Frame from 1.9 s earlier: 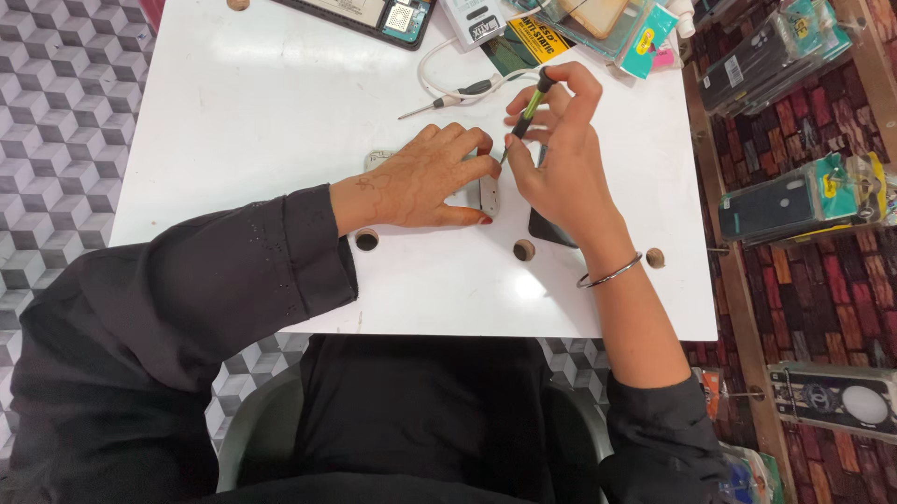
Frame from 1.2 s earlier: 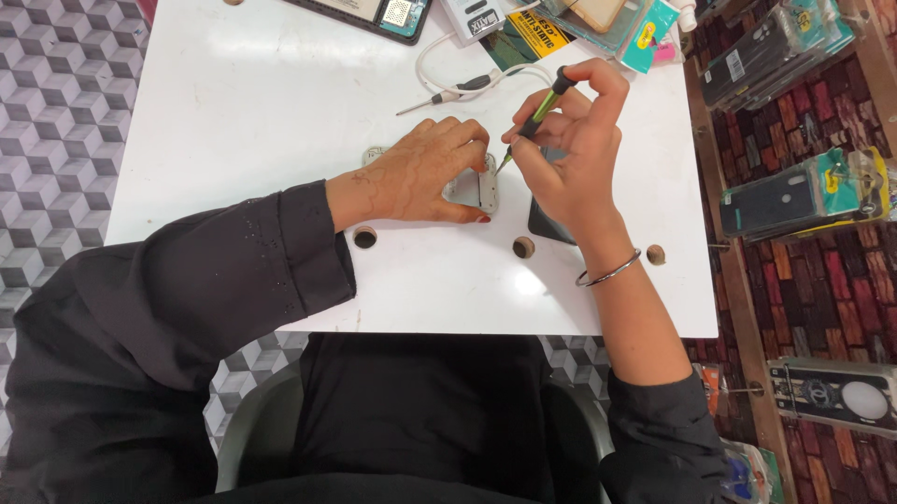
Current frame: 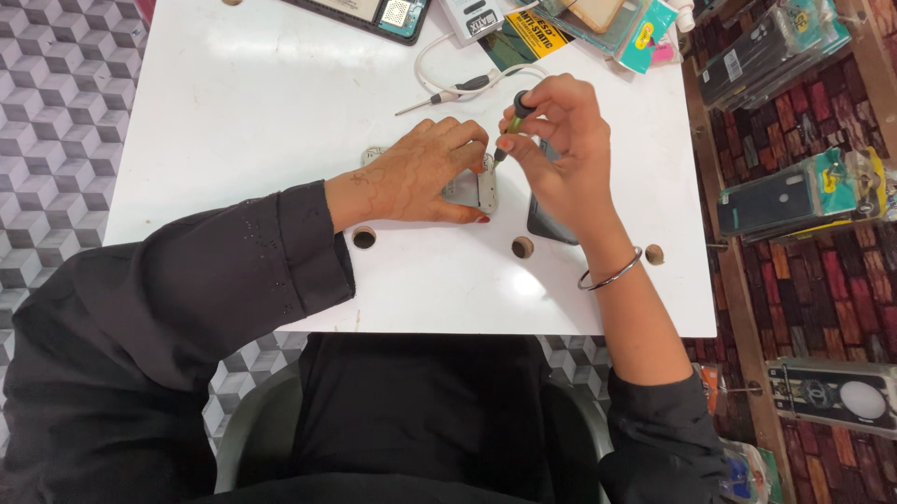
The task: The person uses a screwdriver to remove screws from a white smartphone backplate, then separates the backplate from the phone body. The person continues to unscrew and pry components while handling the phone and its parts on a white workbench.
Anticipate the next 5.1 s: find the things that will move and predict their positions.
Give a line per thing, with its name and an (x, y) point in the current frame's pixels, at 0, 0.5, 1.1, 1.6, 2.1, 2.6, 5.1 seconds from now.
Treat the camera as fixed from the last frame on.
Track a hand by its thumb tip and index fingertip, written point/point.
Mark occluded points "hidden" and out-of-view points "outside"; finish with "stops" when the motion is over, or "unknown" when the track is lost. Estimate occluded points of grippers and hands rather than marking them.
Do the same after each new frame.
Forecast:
green and black screwdriver: (512, 130) (513, 126) (524, 124) (520, 120) (522, 118) (544, 127) (589, 80)
left hand: (477, 223)/(475, 177) (480, 222)/(479, 177) (480, 223)/(482, 189) (479, 223)/(483, 185) (477, 222)/(483, 187) (480, 222)/(477, 187) outside
right hand: (502, 134)/(531, 97) (515, 124)/(533, 89) (516, 122)/(556, 84) (517, 124)/(551, 67) (517, 123)/(549, 81) (519, 141)/(538, 81) (605, 126)/(580, 82)

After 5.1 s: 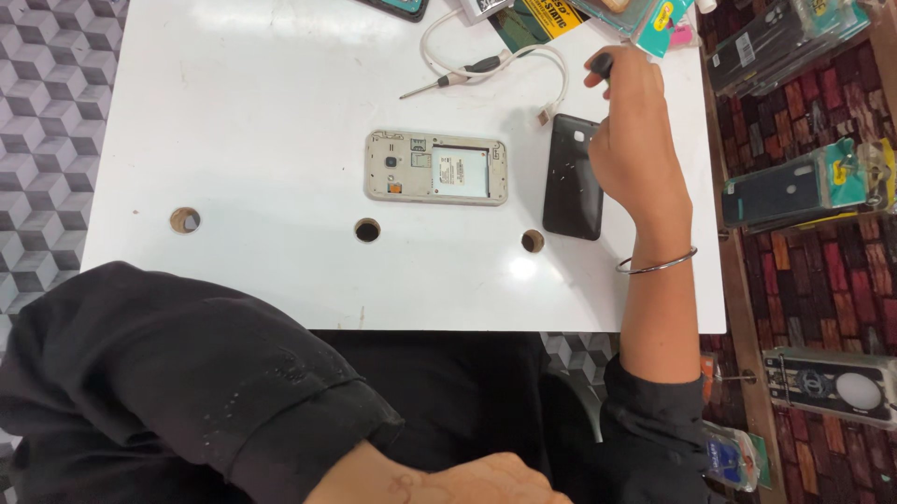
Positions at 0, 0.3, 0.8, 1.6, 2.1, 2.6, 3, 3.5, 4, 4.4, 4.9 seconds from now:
green and black screwdriver: (605, 67) (621, 89) (582, 81) (512, 127) (514, 135) (528, 156) (529, 158) (527, 151) stops
left hand: outside (538, 459)/(510, 438) (474, 211)/(480, 148) (468, 168)/(477, 147) (467, 167)/(477, 148) (465, 168)/(477, 145) (469, 168)/(478, 146) (468, 168)/(479, 147) (468, 166)/(476, 145) (471, 169)/(475, 146) (485, 184)/(478, 146)
right hand: (619, 118)/(596, 69) (599, 87)/(605, 77) (559, 107)/(633, 17) (504, 161)/(530, 51) (501, 160)/(531, 82) (538, 140)/(562, 123) (528, 156)/(560, 131) (534, 139)/(556, 109) (532, 140)/(559, 110) (541, 130)/(555, 105) (542, 129)/(562, 102)

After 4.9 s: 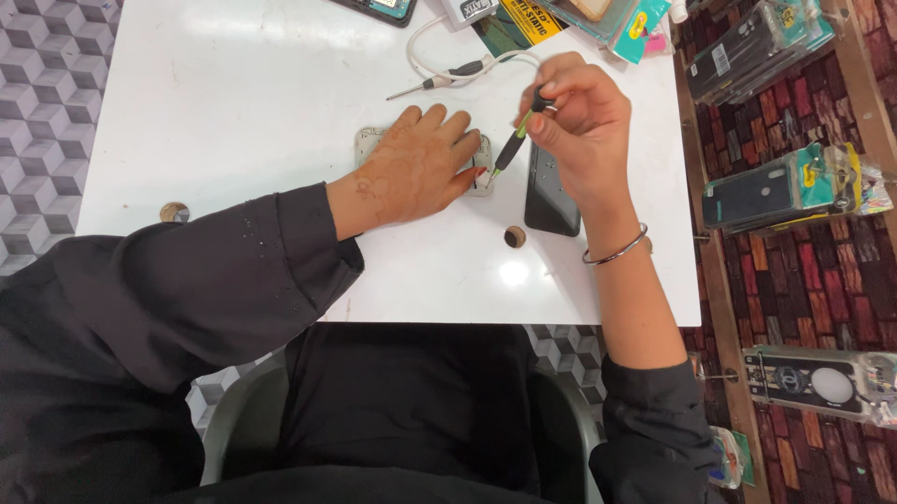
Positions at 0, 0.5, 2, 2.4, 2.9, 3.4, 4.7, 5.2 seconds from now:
green and black screwdriver: (517, 136) (519, 139) (517, 143) (521, 144) (519, 143) (519, 141) (529, 125) (515, 167)
left hand: (477, 177)/(471, 142) (464, 176)/(462, 149) (455, 178)/(462, 155) (454, 180)/(463, 158) (459, 180)/(462, 156) (461, 179)/(463, 153) (476, 183)/(480, 157) (476, 185)/(483, 156)
right hand: (529, 121)/(548, 96) (540, 118)/(554, 97) (529, 126)/(554, 97) (526, 139)/(559, 105) (535, 127)/(552, 101) (539, 126)/(549, 102) (553, 91)/(548, 68) (488, 204)/(517, 185)

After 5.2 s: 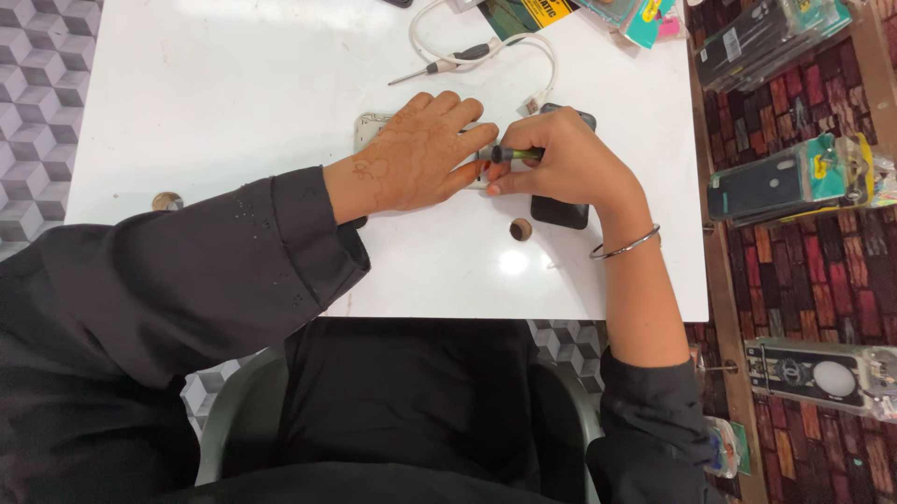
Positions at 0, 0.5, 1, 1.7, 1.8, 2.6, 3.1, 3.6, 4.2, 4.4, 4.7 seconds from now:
green and black screwdriver: (521, 154) (525, 148) (515, 152) (521, 147) (516, 150) (513, 154) (520, 143) (519, 147) (574, 146) (579, 126) (613, 71)
left hand: (480, 172)/(488, 142) (474, 167)/(483, 132) (474, 164)/(477, 137) (472, 165)/(476, 132) stops
right hand: (493, 192)/(523, 172) (492, 181)/(511, 173) (492, 170)/(508, 161) (494, 170)/(513, 157) (494, 169)/(505, 155) (498, 165)/(499, 145) (499, 152)/(506, 139) (496, 160)/(500, 140) (555, 163)/(561, 158) (582, 140)/(569, 143) (611, 106)/(608, 56)

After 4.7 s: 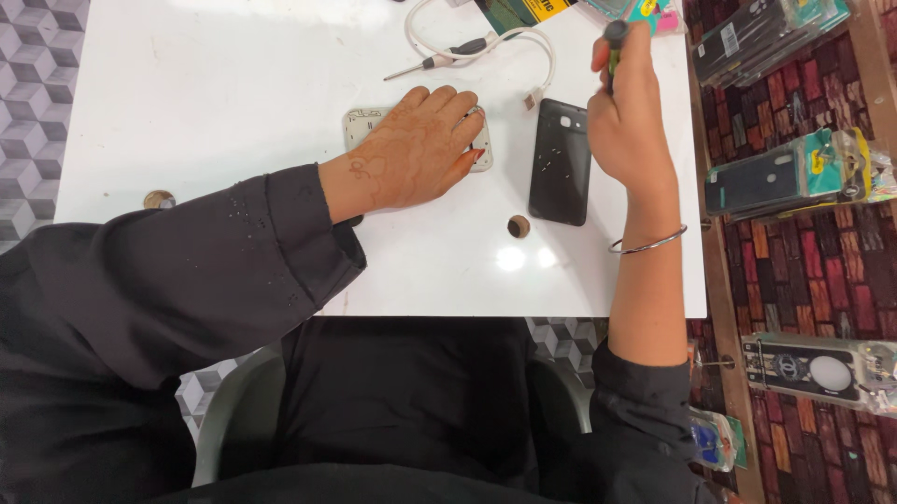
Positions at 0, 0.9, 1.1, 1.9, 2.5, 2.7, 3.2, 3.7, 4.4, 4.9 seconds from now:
green and black screwdriver: (612, 63) (531, 80) (530, 83) (523, 100) (525, 101) (524, 101) (526, 99) (525, 97) (524, 94) (530, 90)
left hand: (474, 158)/(475, 122) (475, 161)/(474, 132) (475, 163)/(475, 132) (471, 158)/(472, 128) (472, 157)/(471, 126) (469, 157)/(469, 127) (468, 156)/(470, 126) (482, 180)/(474, 126) stops
right hand: (610, 99)/(608, 48) (498, 98)/(563, 18) (497, 100)/(561, 17) (524, 84)/(555, 36) (537, 81)/(549, 50) (541, 79)/(546, 58) (545, 72)/(565, 41) (535, 81)/(566, 50) (545, 80)/(562, 51) (551, 73)/(570, 38)

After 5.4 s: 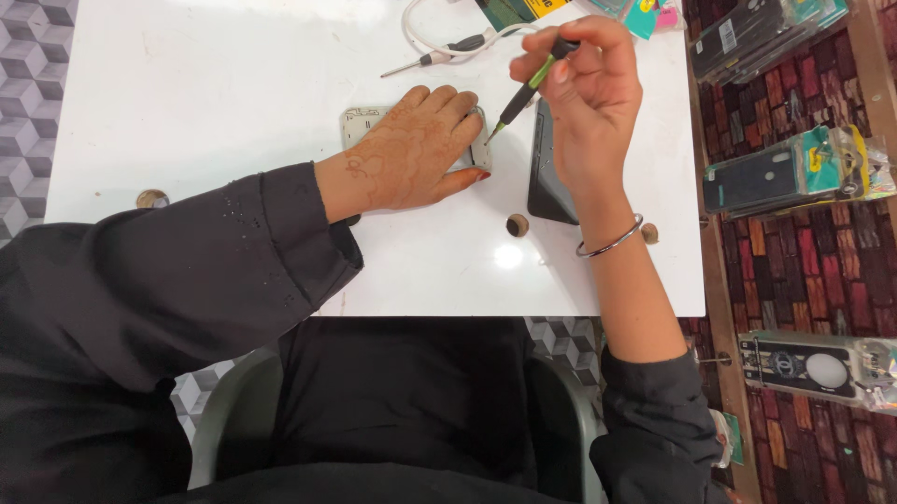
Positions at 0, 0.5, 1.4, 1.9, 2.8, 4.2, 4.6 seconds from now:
green and black screwdriver: (528, 88) (523, 90) (525, 107) (577, 91) (536, 106) (598, 69) (595, 69)
white smartphone backplate frame: (415, 140) (416, 141) (412, 141) (418, 132) (415, 133) (429, 121) (429, 142)
left hand: (482, 183)/(473, 125) (485, 189)/(465, 130) (407, 182)/(437, 114) (443, 125)/(443, 102) (440, 189)/(453, 102) (423, 177)/(482, 97) (424, 191)/(476, 112)
right hand: (548, 75)/(570, 35) (552, 69)/(557, 37) (546, 79)/(565, 51) (622, 74)/(659, 55) (567, 82)/(584, 68) (652, 72)/(687, 58) (644, 68)/(682, 54)

